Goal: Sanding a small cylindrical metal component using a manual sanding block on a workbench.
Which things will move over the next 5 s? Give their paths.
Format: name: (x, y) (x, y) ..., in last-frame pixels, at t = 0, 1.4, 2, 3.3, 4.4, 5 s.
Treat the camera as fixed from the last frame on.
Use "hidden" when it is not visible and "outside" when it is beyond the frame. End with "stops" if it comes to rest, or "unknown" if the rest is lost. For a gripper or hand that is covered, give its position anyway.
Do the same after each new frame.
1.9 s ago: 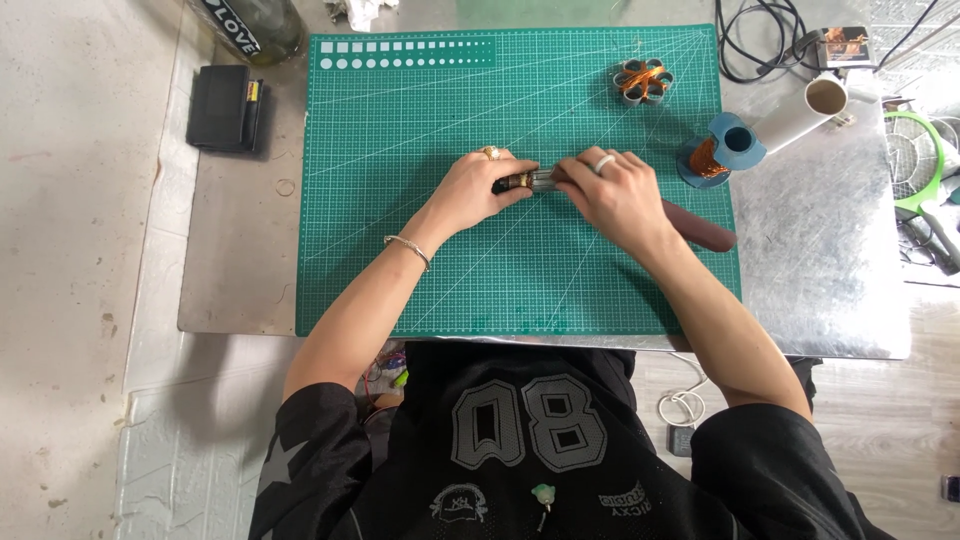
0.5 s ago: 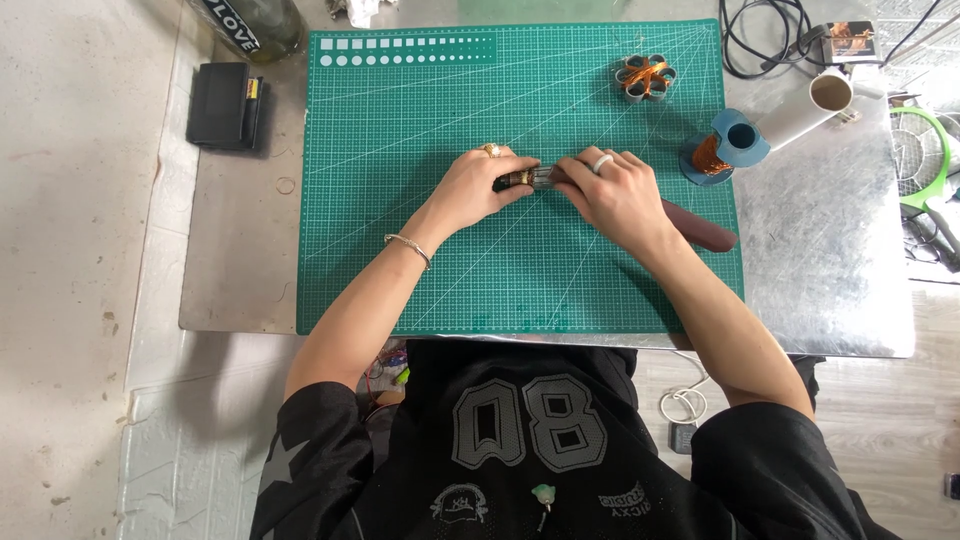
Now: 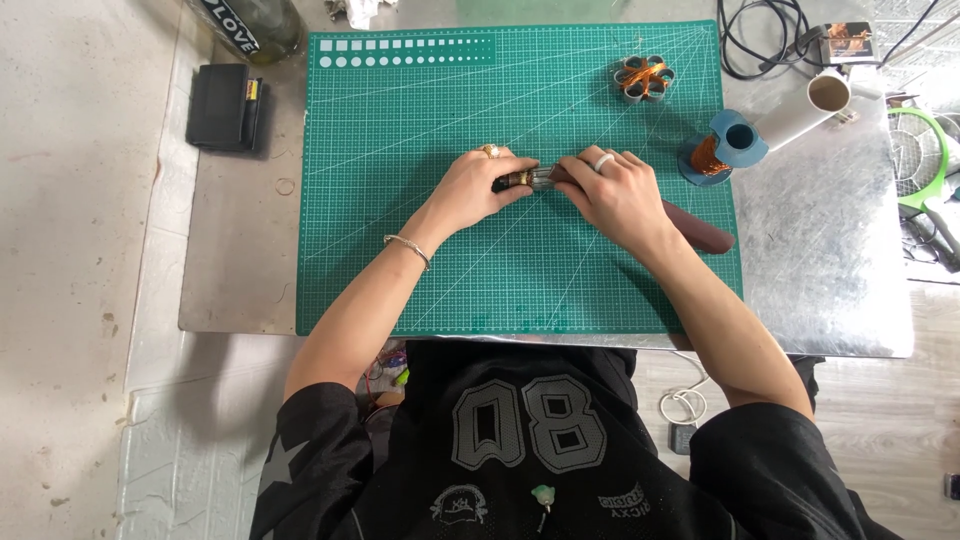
reddish-brown sandpaper roll: (678, 220) (674, 181) (666, 184) (668, 185) (670, 185) (661, 188)

